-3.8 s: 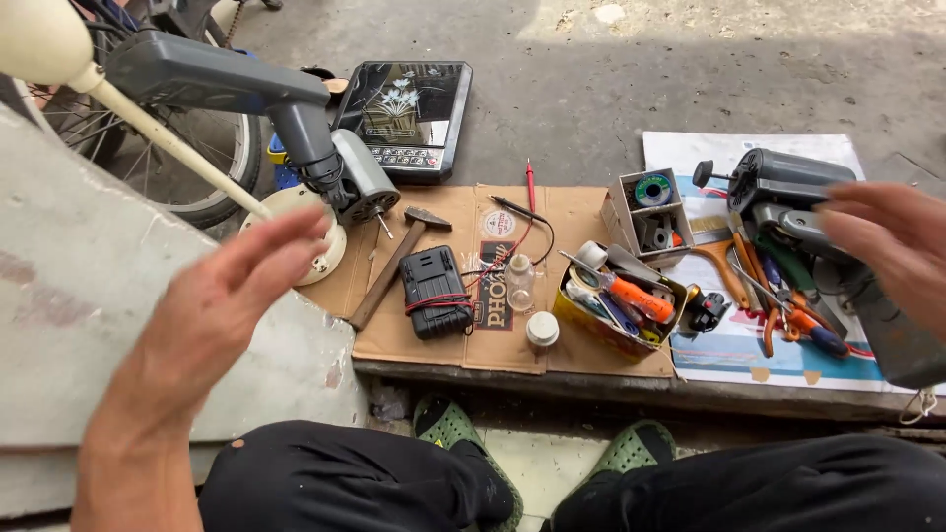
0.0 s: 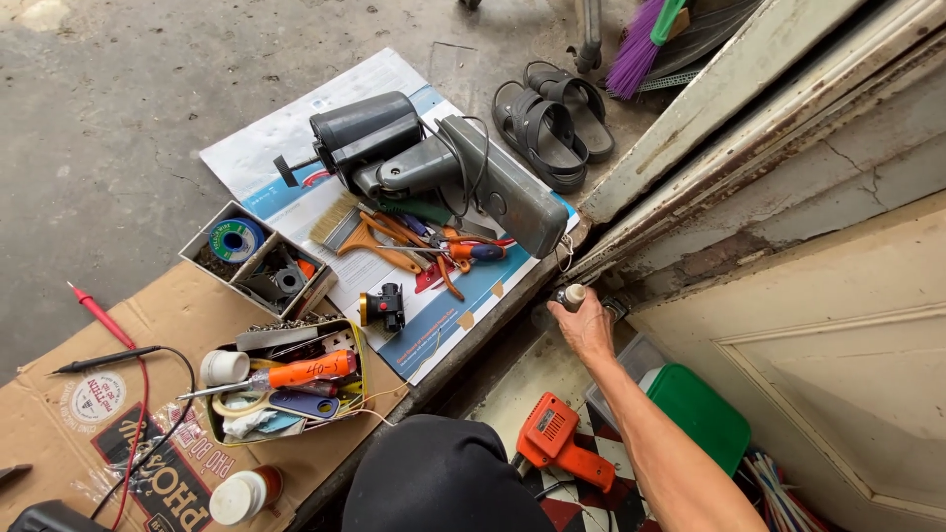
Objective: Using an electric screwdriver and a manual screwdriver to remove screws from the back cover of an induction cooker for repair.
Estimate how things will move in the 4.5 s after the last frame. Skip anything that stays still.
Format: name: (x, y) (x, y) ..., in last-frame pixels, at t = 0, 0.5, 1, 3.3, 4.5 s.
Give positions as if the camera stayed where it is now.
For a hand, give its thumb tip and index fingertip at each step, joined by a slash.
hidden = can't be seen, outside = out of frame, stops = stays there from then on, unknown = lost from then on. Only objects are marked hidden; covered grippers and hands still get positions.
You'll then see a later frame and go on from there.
yellow tub of tools: (284, 380) (284, 380) (284, 380) (284, 380) (320, 369)
small clear bottle with white cap: (569, 297) (621, 331) (626, 348) stops
right hand: (549, 304)/(573, 296) (595, 336)/(620, 329) (607, 349)/(634, 350) (273, 274)/(285, 269) (368, 364)/(384, 341)

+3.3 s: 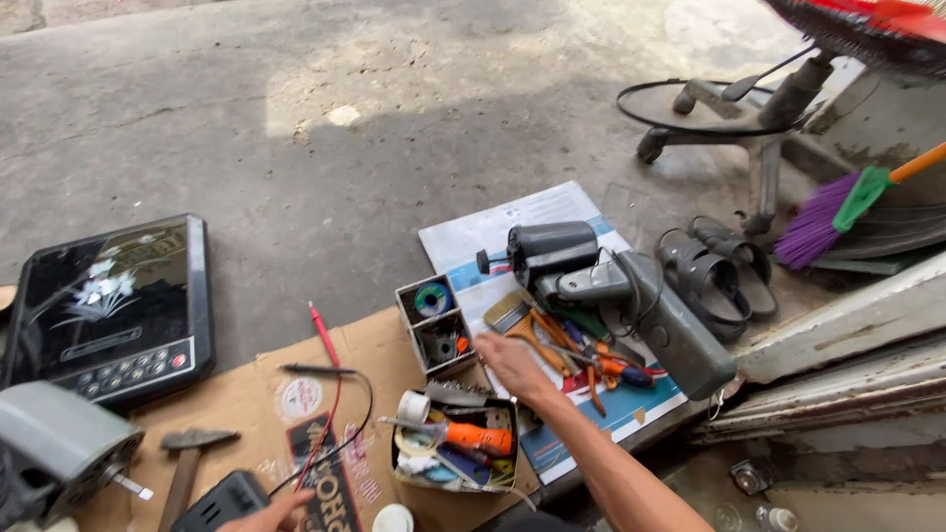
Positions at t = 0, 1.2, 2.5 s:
yellow tub of tools: (454, 442) (471, 429) (464, 433)
left hand: outside/(315, 491) outside/(293, 519) outside/(283, 525)
right hand: (474, 339)/(472, 336) (513, 439)/(523, 422) (499, 451)/(504, 456)

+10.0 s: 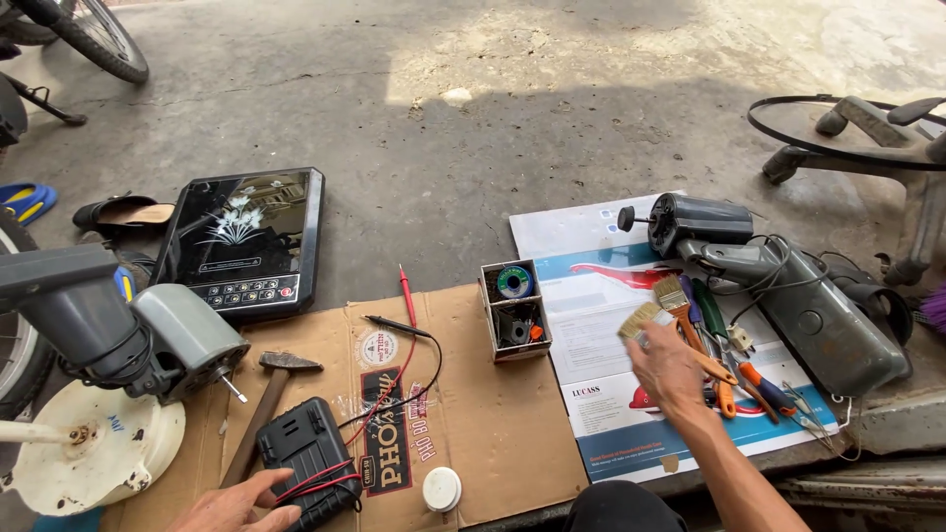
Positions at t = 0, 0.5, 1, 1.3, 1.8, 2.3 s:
divided box with solder spool: (514, 309) (511, 310) (503, 297) stops
left hand: (299, 505)/(292, 474) (294, 496)/(289, 465) (294, 509)/(295, 478) (282, 525)/(273, 529) outside/(285, 482) (214, 519)/(211, 475)
right hand: (627, 339)/(636, 334) (544, 321)/(550, 338) (528, 310)/(533, 327) (536, 305)/(547, 286) (464, 410)/(458, 371) (464, 424)/(461, 401)

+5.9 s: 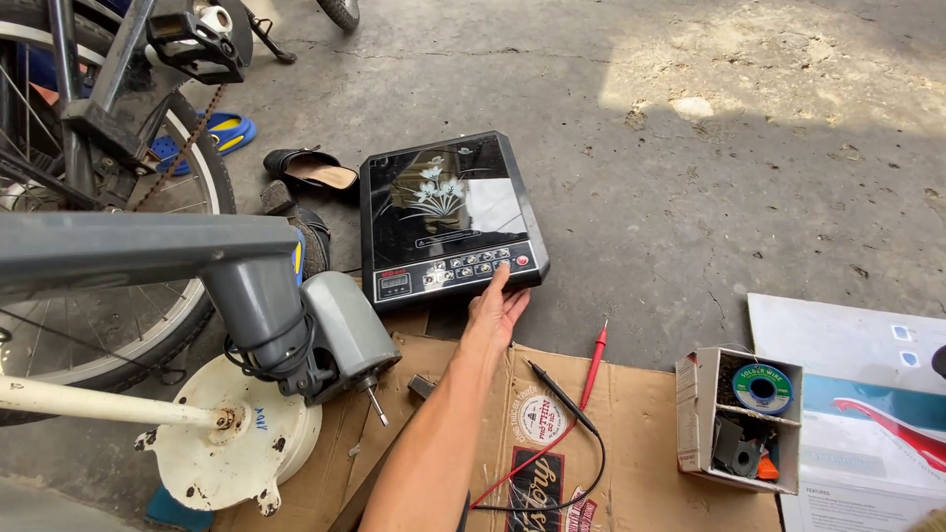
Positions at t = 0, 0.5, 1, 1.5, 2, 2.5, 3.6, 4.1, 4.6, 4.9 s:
black induction cooker: (448, 217) (487, 247) (512, 284) (528, 334) outside outside outside outside outside outside
left hand: (509, 262)/(510, 279) (547, 305)/(547, 326) (539, 337)/(535, 335) (524, 391)/(527, 390) outside outside outside outside outside outside

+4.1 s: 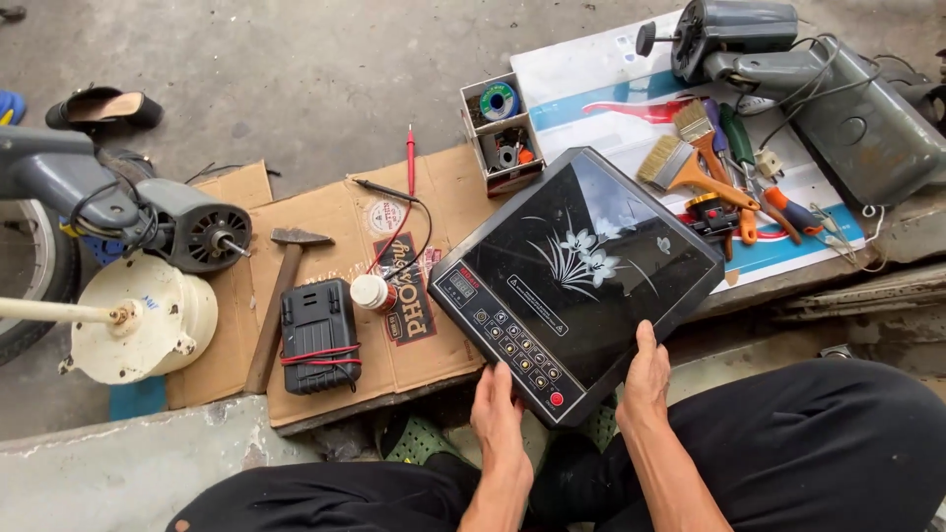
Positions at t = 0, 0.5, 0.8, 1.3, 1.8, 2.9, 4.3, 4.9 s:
black induction cooker: (576, 284) (564, 292) (582, 281) (581, 282) (591, 282) (515, 306) (541, 267) (539, 268)
left hand: (500, 368)/(507, 360) (500, 383)/(488, 381) (510, 366)/(513, 359) (493, 364)/(529, 356) (555, 355)/(557, 348) (389, 146)/(475, 143) (428, 277)/(425, 270) (416, 258)/(397, 241)
right hand: (651, 324)/(640, 341) (641, 336)/(628, 346) (659, 329)/(649, 339) (655, 329)/(645, 337) (663, 301)/(647, 311) (606, 414)/(600, 331) (587, 330)/(526, 305) (674, 310)/(674, 225)

